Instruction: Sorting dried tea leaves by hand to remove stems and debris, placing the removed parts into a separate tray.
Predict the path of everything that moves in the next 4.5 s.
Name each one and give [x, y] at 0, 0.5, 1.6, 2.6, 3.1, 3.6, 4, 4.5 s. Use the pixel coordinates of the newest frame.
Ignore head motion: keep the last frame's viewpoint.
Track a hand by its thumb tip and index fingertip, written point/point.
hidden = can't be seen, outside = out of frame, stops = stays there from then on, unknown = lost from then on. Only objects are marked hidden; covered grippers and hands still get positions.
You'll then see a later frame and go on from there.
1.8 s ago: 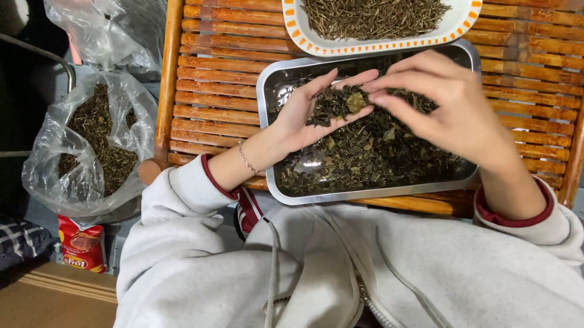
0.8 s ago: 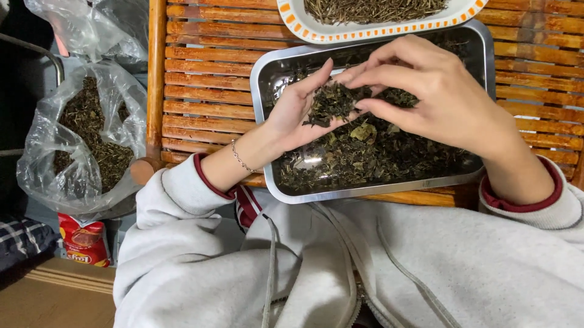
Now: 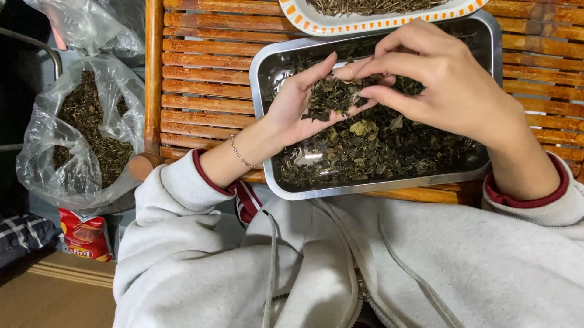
handful of dried tea leaves: [335, 97] [334, 100] [336, 103] [337, 109] [335, 104] stops
left hand: [335, 53]/[381, 65] [338, 57]/[378, 72] [348, 80]/[374, 74] [359, 89]/[383, 80] [348, 83]/[385, 71] [336, 73]/[380, 56] [334, 68]/[370, 64] [333, 57]/[379, 64]
right hand: [368, 90]/[358, 70] [365, 87]/[361, 76] [367, 82]/[367, 76] [371, 77]/[369, 73] unknown

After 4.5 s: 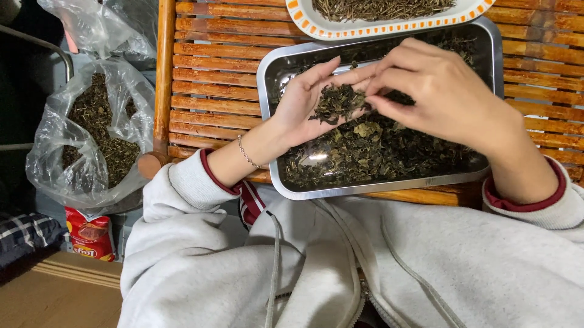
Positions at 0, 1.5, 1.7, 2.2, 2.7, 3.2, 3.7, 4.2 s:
left hand: [340, 61]/[384, 68] [345, 67]/[386, 64] [345, 66]/[382, 64] [343, 65]/[382, 65] [342, 66]/[380, 66] [352, 76]/[379, 75] [360, 81]/[387, 69] [363, 84]/[390, 69]
right hand: [369, 101]/[372, 94] [404, 39]/[408, 34] [382, 90]/[383, 79] [386, 85]/[390, 83] unknown

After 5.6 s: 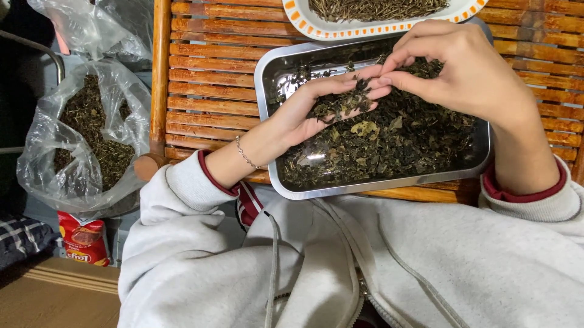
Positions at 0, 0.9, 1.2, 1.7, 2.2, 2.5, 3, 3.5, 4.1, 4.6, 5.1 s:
handful of dried tea leaves: [341, 104] [344, 97] [330, 104] [345, 100] [343, 98] [335, 103] [338, 106] [343, 102] [345, 98] [337, 109] [330, 114]
left hand: [355, 86]/[382, 70] [330, 96]/[375, 69] [334, 91]/[378, 69] [337, 103]/[369, 72] [338, 80]/[380, 64] [337, 88]/[371, 70] [347, 106]/[376, 73] [354, 102]/[379, 68] [349, 70]/[384, 65] [336, 121]/[377, 70] [330, 94]/[375, 74]
right hand: [382, 77]/[386, 72] [399, 36]/[400, 31] [339, 117]/[333, 99] [364, 76]/[365, 80] [417, 4]/[424, 13] [360, 100]/[354, 90] [359, 100]/[358, 88] [368, 87]/[366, 79] unknown

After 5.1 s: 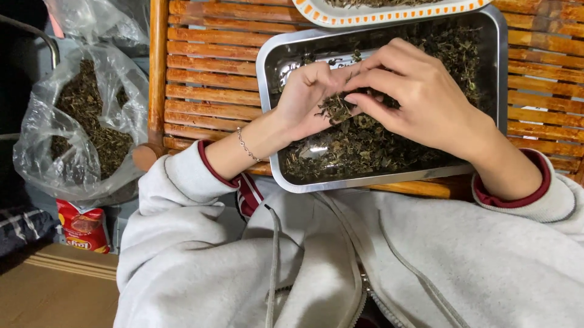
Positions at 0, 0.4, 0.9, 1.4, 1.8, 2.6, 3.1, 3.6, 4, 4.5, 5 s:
handful of dried tea leaves: [336, 108] [330, 112] [346, 97] [350, 88] [326, 107] [352, 81] [347, 80] [347, 78] [351, 75] [367, 71] [359, 74]
left hand: [336, 87]/[384, 67] [339, 51]/[371, 81] [345, 57]/[383, 63] [331, 41]/[384, 48] [328, 36]/[385, 63] [354, 86]/[390, 42] [362, 74]/[382, 36] [361, 62]/[381, 33] [364, 58]/[382, 29] [373, 53]/[391, 34] [363, 63]/[379, 41]
right hand: [348, 97]/[347, 83] [340, 112]/[339, 97] [367, 80]/[364, 75] [376, 55]/[374, 49] [339, 106]/[341, 92] unknown

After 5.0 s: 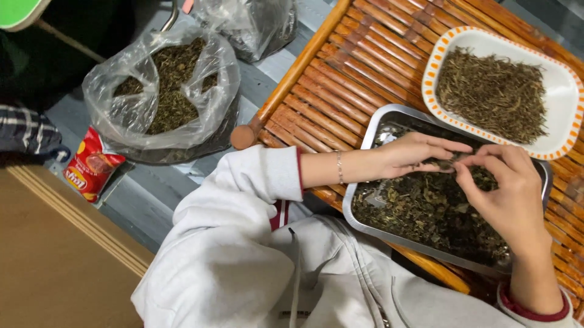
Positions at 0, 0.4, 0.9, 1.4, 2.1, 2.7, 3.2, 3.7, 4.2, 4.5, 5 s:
left hand: [451, 157]/[468, 148] [454, 161]/[469, 150] [459, 153]/[477, 148] [455, 131]/[475, 141] [437, 176]/[483, 139] [431, 180]/[482, 142] [438, 175]/[479, 141] [459, 169]/[492, 148] [463, 171]/[485, 150] [460, 174]/[481, 148] [464, 172]/[494, 146]
right hand: [460, 166]/[464, 161] [512, 155]/[512, 152] [545, 140]/[547, 127] [456, 166]/[458, 163] [459, 178]/[458, 172] [453, 169]/[460, 164] [456, 172]/[463, 168] [509, 147]/[517, 152] [478, 164]/[482, 158] [470, 168]/[472, 158] [483, 167]/[484, 161]

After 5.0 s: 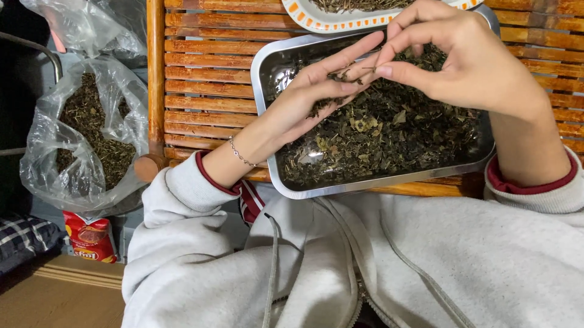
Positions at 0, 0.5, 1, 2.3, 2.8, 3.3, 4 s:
handful of dried tea leaves: [332, 95] [331, 93] [332, 97] [330, 101] [331, 97] [339, 73] hidden
left hand: [358, 90]/[379, 37] [312, 34]/[365, 17] [307, 28]/[363, 6] [301, 28]/[360, 3] [302, 31]/[358, 6] [302, 33]/[358, 7] [339, 151]/[359, 67]
right hand: [382, 69]/[380, 61] [400, 14]/[401, 17] [342, 86]/[349, 79] [342, 95]/[348, 87] unknown

